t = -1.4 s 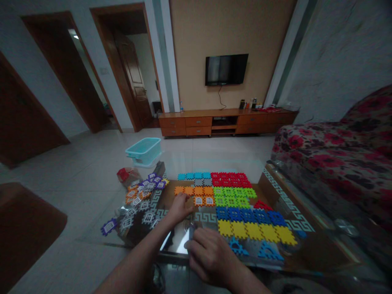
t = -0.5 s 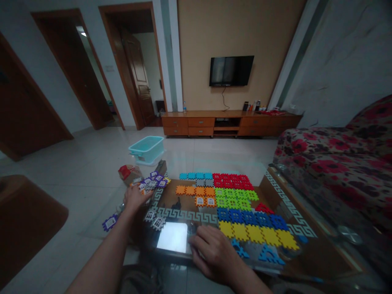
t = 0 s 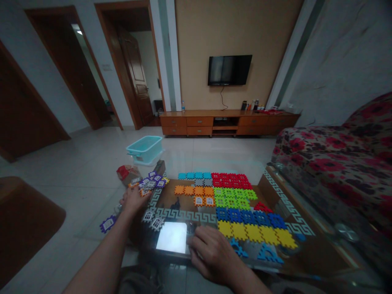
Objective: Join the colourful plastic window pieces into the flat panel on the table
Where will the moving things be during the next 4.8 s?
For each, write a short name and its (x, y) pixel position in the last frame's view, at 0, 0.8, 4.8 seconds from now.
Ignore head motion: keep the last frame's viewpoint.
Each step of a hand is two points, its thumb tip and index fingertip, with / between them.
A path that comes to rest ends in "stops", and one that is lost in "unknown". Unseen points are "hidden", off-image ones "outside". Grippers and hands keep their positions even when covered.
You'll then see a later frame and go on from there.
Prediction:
orange window piece: hidden (135, 190) (214, 231)
left hand: (150, 191)/(139, 187) (135, 191)/(131, 193) (140, 252)/(134, 266)
right hand: (194, 249)/(193, 252) (194, 249)/(192, 250) (206, 210)/(205, 219)

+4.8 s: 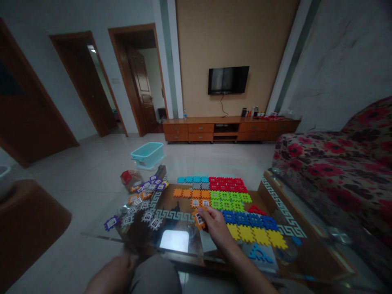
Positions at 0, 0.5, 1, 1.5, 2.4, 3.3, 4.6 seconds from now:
orange window piece: (199, 219) (202, 216) (200, 217) (201, 218) (210, 207) (207, 199) (206, 203)
orange window piece: hidden hidden hidden (138, 192) (177, 192) (194, 198) (200, 203)
left hand: (140, 247)/(135, 260) (152, 193)/(143, 187) (152, 193)/(142, 187) (151, 194)/(142, 188) (184, 192)/(180, 184) (192, 197)/(195, 187) (201, 206)/(201, 198)
right hand: (198, 207)/(199, 217) (200, 205)/(201, 215) (200, 206)/(198, 215) (200, 206)/(199, 215) (210, 197)/(209, 204) (210, 197)/(211, 199) (206, 202)/(208, 198)

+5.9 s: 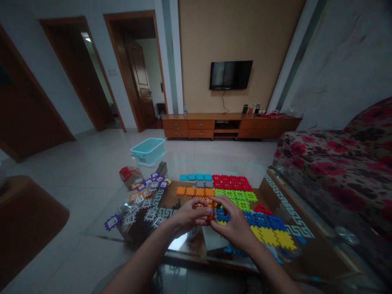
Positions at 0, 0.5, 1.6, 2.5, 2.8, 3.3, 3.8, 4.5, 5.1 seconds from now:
orange window piece: (211, 210) (211, 211) (210, 209) (214, 205) (213, 206) (213, 206) (213, 209) (209, 210) (185, 199)
left hand: (211, 211)/(207, 205) (212, 212)/(208, 206) (207, 206)/(209, 203) (208, 214)/(210, 204) (208, 212)/(211, 204) (207, 211)/(211, 205) (206, 215)/(209, 212) (201, 216)/(202, 213) (181, 204)/(180, 204)
right hand: (214, 218)/(209, 201) (213, 218)/(208, 201) (215, 218)/(213, 203) (220, 212)/(220, 200) (218, 212)/(219, 200) (218, 212)/(219, 201) (219, 215)/(218, 202) (215, 218)/(214, 204) (214, 218)/(215, 204)

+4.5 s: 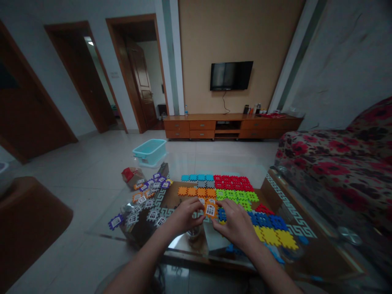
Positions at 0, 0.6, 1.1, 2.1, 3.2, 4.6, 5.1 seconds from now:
orange window piece: (210, 210) (186, 199) (190, 201) stops
left hand: (202, 215)/(203, 213) (182, 204)/(181, 204) (185, 206)/(184, 206) (187, 206)/(186, 205) (186, 206)/(185, 205) (186, 207)/(184, 203) (157, 191)/(154, 187)
right hand: (216, 218)/(215, 204) (215, 218)/(216, 204) (215, 218)/(216, 206) (216, 217)/(215, 208) (216, 218)/(215, 213) (215, 221)/(214, 219) (216, 223)/(214, 222)

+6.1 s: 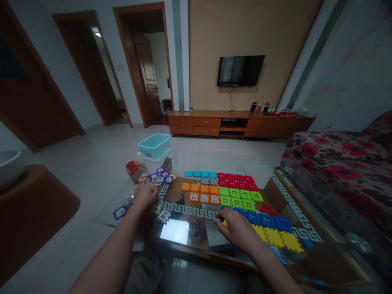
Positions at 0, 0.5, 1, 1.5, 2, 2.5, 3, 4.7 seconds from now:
orange window piece: hidden hidden hidden (139, 186) (145, 183) (153, 181) (208, 204) (214, 213)
left hand: (156, 187)/(150, 181) (141, 189)/(137, 190) (146, 189)/(142, 185) (144, 188)/(144, 183) (147, 187)/(148, 184) (160, 181)/(159, 178) (208, 199)/(205, 196) (159, 186)/(150, 184)
right hand: (219, 221)/(218, 222) (218, 222)/(217, 222) (219, 221)/(218, 221) (218, 222)/(217, 221) (218, 222)/(217, 222) (218, 221)/(217, 220) (215, 209)/(214, 202) (217, 209)/(218, 216)

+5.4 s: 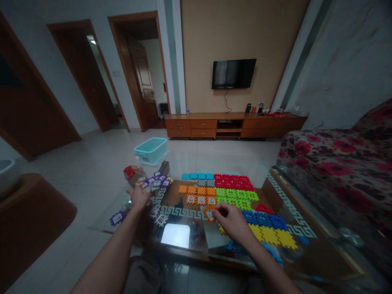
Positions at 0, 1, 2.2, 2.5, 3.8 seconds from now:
orange window piece: (210, 214) (216, 201) (217, 202) (218, 199) (213, 206)
orange window piece: (138, 190) (201, 197) (207, 202) (210, 202) (210, 208)
left hand: (150, 193)/(145, 188) (200, 196)/(194, 193) (212, 206)/(212, 197) (213, 211)/(215, 196) (212, 208)/(211, 203)
right hand: (213, 209)/(214, 216) (217, 201)/(220, 204) (218, 200)/(219, 201) (219, 199)/(218, 198) (212, 215)/(211, 197)

